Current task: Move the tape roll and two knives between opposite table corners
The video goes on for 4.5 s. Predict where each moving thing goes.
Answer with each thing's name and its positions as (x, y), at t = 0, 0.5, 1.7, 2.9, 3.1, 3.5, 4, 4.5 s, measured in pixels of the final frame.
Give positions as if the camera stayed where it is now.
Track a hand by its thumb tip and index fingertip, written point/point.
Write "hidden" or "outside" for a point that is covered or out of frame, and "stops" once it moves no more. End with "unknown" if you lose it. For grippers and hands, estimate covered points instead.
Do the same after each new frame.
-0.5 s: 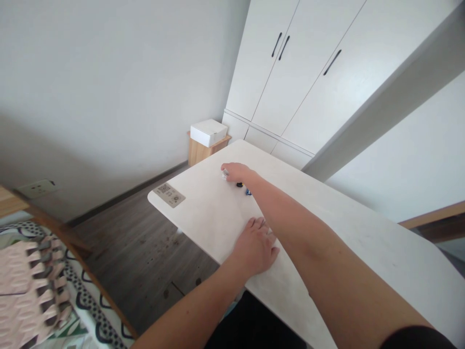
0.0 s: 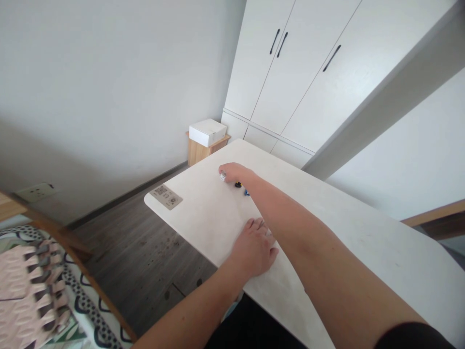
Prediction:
bunch of clear tape rolls: (222, 176) (235, 167) (346, 244) (421, 288) outside outside outside outside
right hand: (227, 181)/(219, 175) (239, 173)/(233, 166) (346, 252)/(336, 237) (415, 300)/(396, 276) outside/(459, 323) outside/(463, 327) (460, 322)/(464, 305) (262, 191)/(260, 195)

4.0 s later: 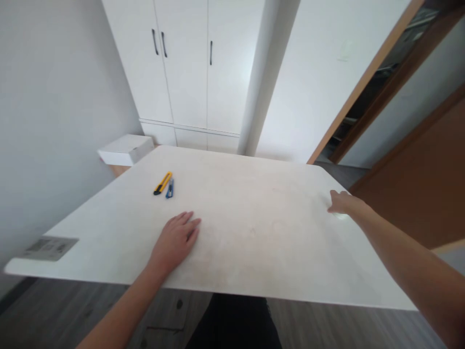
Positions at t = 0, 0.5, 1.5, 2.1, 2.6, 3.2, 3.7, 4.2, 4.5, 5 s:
yellow utility knife: (163, 183) (163, 183) (222, 199) (348, 231) (352, 233) stops
blue utility knife: (170, 188) (170, 188) (170, 188) (170, 188) (170, 188) (166, 185) (300, 224) (356, 246) (366, 252) (366, 252)
right hand: (324, 209)/(325, 197) (175, 188)/(178, 191) (234, 202)/(229, 200) (359, 234)/(349, 229) (257, 205)/(255, 206) (168, 189)/(174, 187) (309, 227)/(302, 224) (362, 249)/(352, 241) (286, 231)/(283, 219) (271, 245)/(272, 221)

